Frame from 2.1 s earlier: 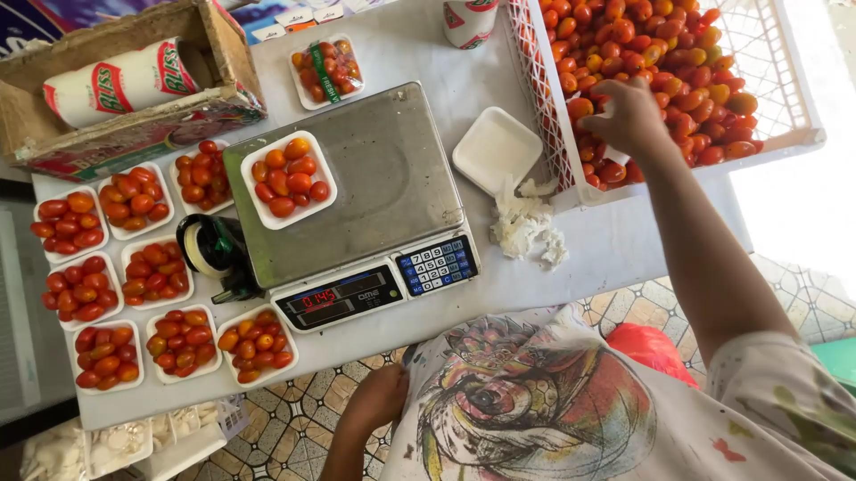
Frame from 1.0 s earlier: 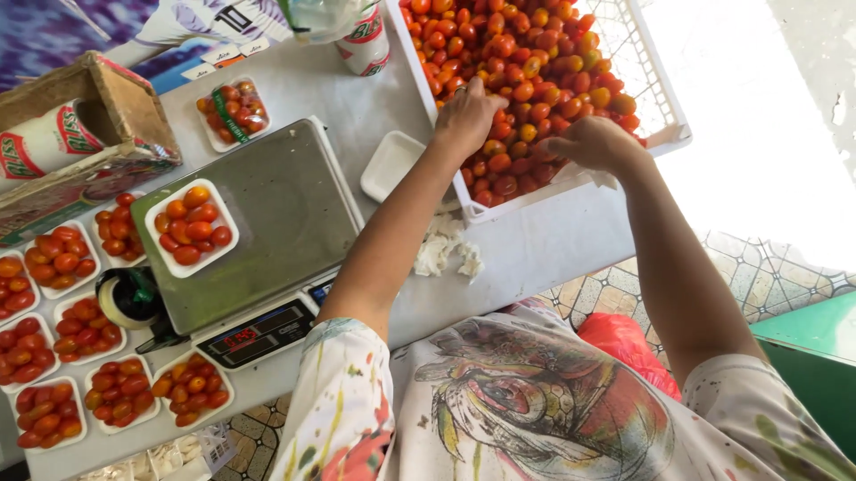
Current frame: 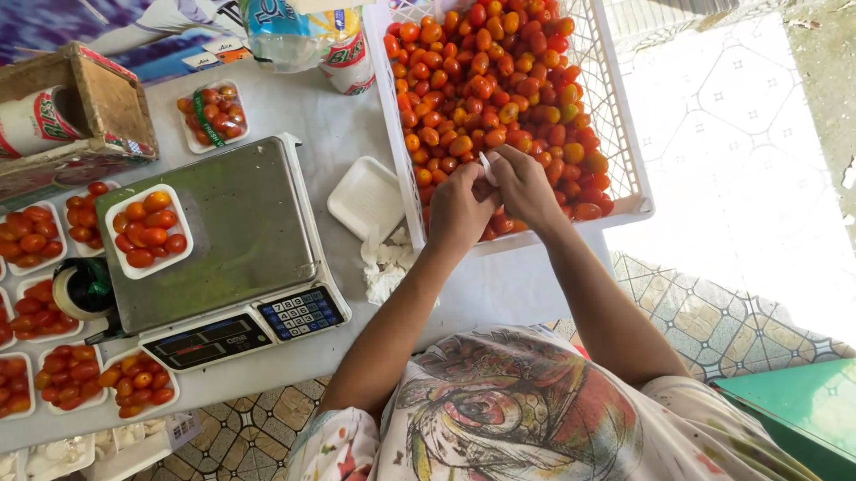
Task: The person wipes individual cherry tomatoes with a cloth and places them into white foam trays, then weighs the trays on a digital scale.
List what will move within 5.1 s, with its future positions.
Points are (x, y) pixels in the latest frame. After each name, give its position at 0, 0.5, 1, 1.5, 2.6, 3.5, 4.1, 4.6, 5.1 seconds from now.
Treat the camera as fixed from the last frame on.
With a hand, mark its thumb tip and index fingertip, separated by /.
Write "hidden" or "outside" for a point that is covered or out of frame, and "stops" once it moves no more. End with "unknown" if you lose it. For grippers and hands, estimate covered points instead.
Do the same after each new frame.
crumpled white wiping cloth: (487, 167) (524, 163) (530, 146) (505, 174) (594, 177) (579, 126) (566, 164) (529, 196) (483, 230)
red cherry tomato: hidden (513, 164) (510, 162) (491, 185) hidden (523, 177) (508, 174) hidden hidden
large oval red cherry tomato: hidden hidden hidden hidden hidden (558, 173) (545, 162) (496, 197) (464, 216)
left hand: (506, 195)/(492, 185) (513, 172)/(506, 157) (513, 174)/(509, 147) (501, 195)/(489, 178) (511, 143)/(516, 134) (562, 188)/(562, 155) (536, 172)/(548, 146) (524, 208)/(518, 181) (457, 231)/(456, 201)
right hand: (490, 159)/(482, 165) (533, 140)/(519, 169) (536, 169)/(535, 128) (511, 180)/(491, 160) (598, 181)/(593, 152) (570, 123)/(561, 122) (575, 143)/(550, 145) (518, 197)/(512, 179) (484, 223)/(469, 194)

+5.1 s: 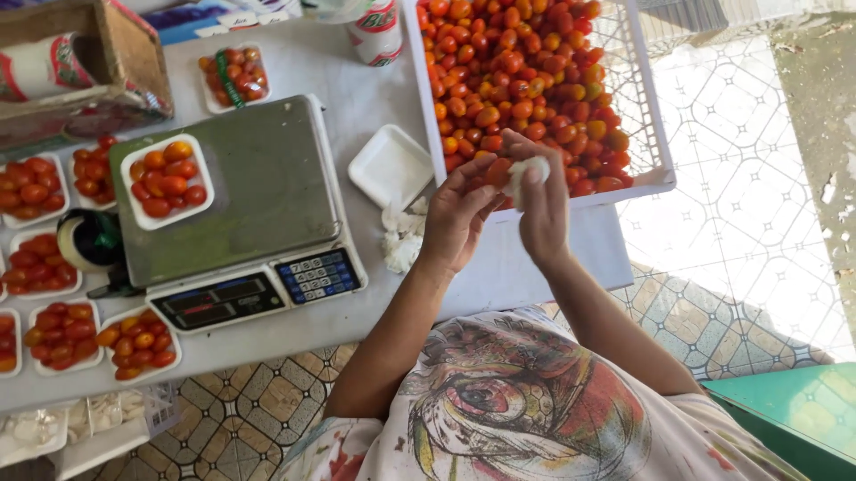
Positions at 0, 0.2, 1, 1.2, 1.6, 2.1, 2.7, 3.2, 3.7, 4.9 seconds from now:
crumpled white wiping cloth: (528, 174) (473, 169) (343, 244) (308, 266) (297, 255) (329, 239) (325, 279) (306, 287) (259, 268) (187, 189)
red cherry tomato: hidden hidden hidden hidden hidden (295, 277) (276, 272) (288, 296) (129, 251) (101, 258)
large oval red cherry tomato: (499, 171) (457, 197) (345, 239) (338, 245) (325, 256) (321, 272) (297, 261) (304, 279) (139, 223) (111, 230)
left hand: (493, 185)/(491, 158) (448, 208)/(449, 181) (328, 230)/(346, 210) (336, 239)/(348, 225) (312, 252)/(327, 242) (327, 285)/(327, 259) (309, 269)/(296, 246) (309, 291)/(307, 272) (152, 235)/(133, 214) (118, 239)/(108, 227)
right hand: (533, 163)/(514, 141) (460, 165)/(443, 155) (333, 238)/(335, 214) (293, 260)/(294, 245) (289, 248)/(286, 234) (326, 236)/(313, 233) (328, 260)/(316, 267) (298, 285)/(302, 295) (251, 277)/(260, 267) (189, 192)/(179, 172)

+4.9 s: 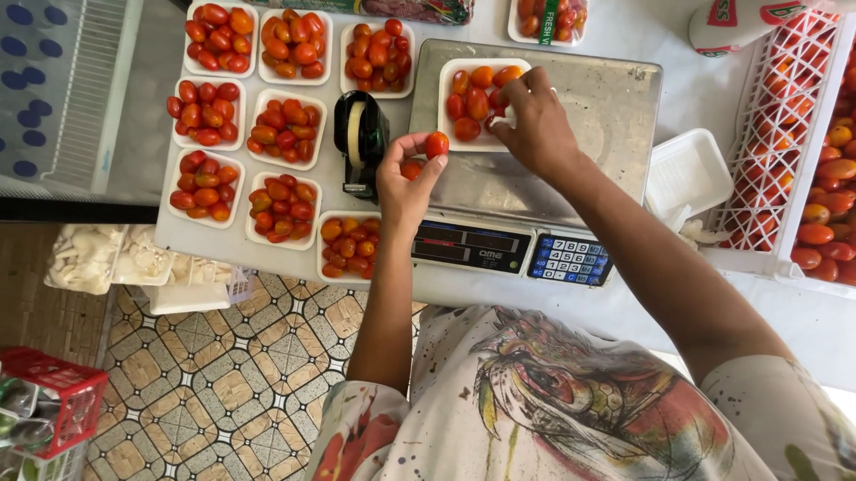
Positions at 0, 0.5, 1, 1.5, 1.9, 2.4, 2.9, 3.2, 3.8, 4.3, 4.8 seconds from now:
crumpled white wiping cloth: (498, 123) (485, 131) (522, 119) (567, 105) (582, 108) (579, 108) (574, 100) (528, 104) (545, 96) (536, 116) (533, 116)
red cherry tomato: (412, 168) (422, 166) (438, 150) hidden hidden hidden (363, 164) hidden hidden hidden hidden
large oval red cherry tomato: (436, 144) (451, 142) (470, 125) (484, 127) (495, 128) (507, 130) (500, 126) (500, 126) (505, 132) stops
small orange-red cherry tomato: hidden hidden hidden (531, 104) (544, 101) (545, 96) (538, 89) (514, 94) (519, 82) (507, 101) (519, 104)
small dark red cherry tomato: hidden hidden hidden (519, 135) (524, 135) (496, 137) (377, 137) (428, 157) (498, 175) (499, 180) (484, 171)
left hand: (442, 157)/(428, 138) (454, 156)/(444, 131) (471, 139)/(463, 113) (490, 133)/(504, 111) (524, 150)/(526, 122) (503, 146)/(499, 119) (385, 141)/(371, 128) (448, 159)/(437, 152) (517, 184)/(495, 167) (519, 187)/(497, 171) (504, 176)/(482, 164)
right hand: (497, 127)/(502, 103) (480, 139)/(501, 131) (488, 132)/(500, 122) (528, 115)/(534, 107) (543, 114)/(547, 98) (541, 108)/(548, 89) (536, 103)/(536, 89) (503, 106)/(500, 79) (515, 94)/(514, 77) (510, 116)/(508, 94) (506, 117)/(504, 94)

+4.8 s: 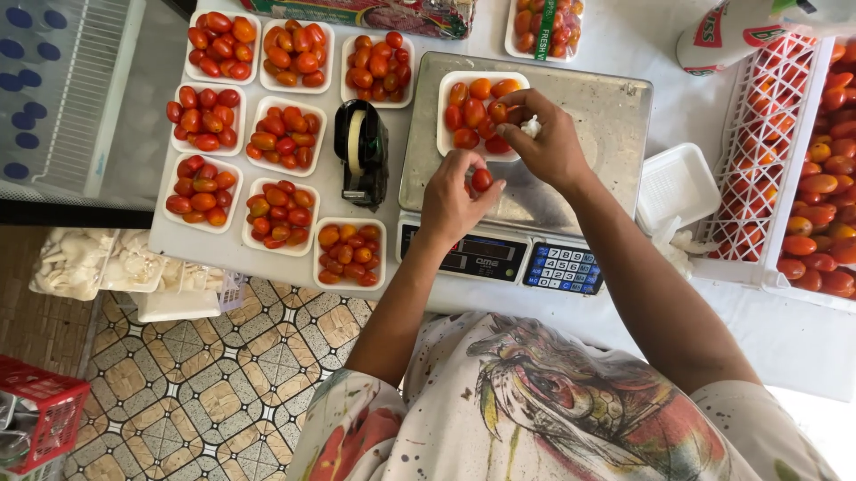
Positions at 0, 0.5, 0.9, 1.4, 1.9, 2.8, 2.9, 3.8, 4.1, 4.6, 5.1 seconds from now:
crumpled white wiping cloth: (530, 127) (508, 104) (542, 81) (602, 132) (539, 218) (559, 199) (556, 201) (567, 197) (549, 186) (556, 142) (519, 119)
red cherry tomato: hidden hidden hidden (333, 190) (463, 226) (464, 105) (465, 94) (470, 92) stops
small dark red cherry tomato: (481, 179) (476, 159) (457, 162) (348, 166) (498, 216) (519, 194) (518, 195) (529, 190) (510, 183) (425, 148) (462, 115)
left hand: (501, 184)/(479, 172) (492, 161)/(482, 127) (476, 163)/(466, 145) (355, 168)/(336, 146) (504, 233)/(491, 204) (470, 114)/(458, 104) (467, 103)/(460, 94) (474, 99)/(474, 96) (507, 202)/(513, 170) (431, 160)/(419, 138) (467, 125)/(455, 106)
right hand: (503, 127)/(502, 105) (497, 105)/(493, 80) (530, 77)/(515, 64) (563, 125)/(565, 133) (503, 226)/(499, 201) (521, 200)/(521, 190) (521, 202)/(520, 190) (532, 196)/(532, 185) (513, 186)/(521, 176) (563, 159)/(556, 133) (517, 126)/(511, 107)

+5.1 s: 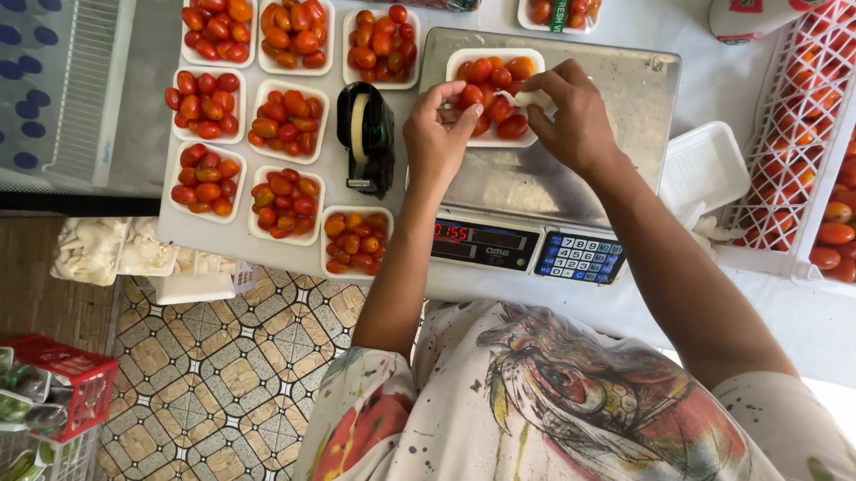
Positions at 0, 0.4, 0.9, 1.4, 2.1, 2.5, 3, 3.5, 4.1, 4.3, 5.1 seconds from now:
crumpled white wiping cloth: (532, 99) (560, 107) (719, 186) (827, 257) outside outside outside outside hidden hidden outside
left hand: (477, 107)/(464, 86) (487, 118)/(464, 91) (352, 128)/(346, 136) (321, 168)/(338, 154) outside outside outside outside outside outside outside
right hand: (530, 107)/(525, 86) (559, 117)/(555, 97) (721, 198)/(742, 177) (817, 264)/(848, 269) outside outside outside outside outside outside outside

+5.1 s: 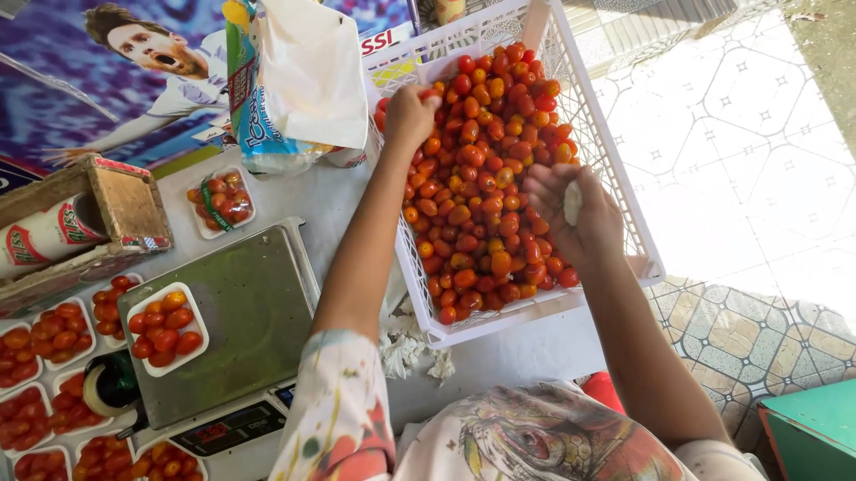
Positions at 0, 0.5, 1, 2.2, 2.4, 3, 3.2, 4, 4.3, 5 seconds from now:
crumpled white wiping cloth: (572, 202) (506, 164) (525, 176) (556, 159) (557, 150) (502, 267) (473, 236) (258, 385) (231, 368) (188, 334)
oval orange-red cherry tomato: hidden hidden hidden (521, 165) (496, 211) (448, 253) (427, 282) (207, 392) (170, 402) (138, 375)
orange cherry tomato: (429, 96) (464, 134) (511, 185) (525, 205) (529, 210) (479, 235) (454, 267) (232, 390) (163, 426) hidden
left hand: (436, 97)/(431, 90) (486, 171)/(488, 166) (532, 193)/(515, 173) (543, 156)/(554, 151) (539, 223)/(535, 195) (475, 243)/(467, 217) (456, 279)/(438, 256) (185, 384)/(199, 371) (176, 410)/(157, 393) (150, 382)/(120, 374)
right hand: (583, 167)/(553, 172) (491, 153)/(471, 144) (532, 152)/(503, 148) (545, 149)/(534, 126) (536, 150)/(507, 146) (511, 231)/(486, 214) (469, 227)/(442, 224) (236, 387)/(241, 366) (208, 379)/(218, 367) (183, 345)/(173, 325)

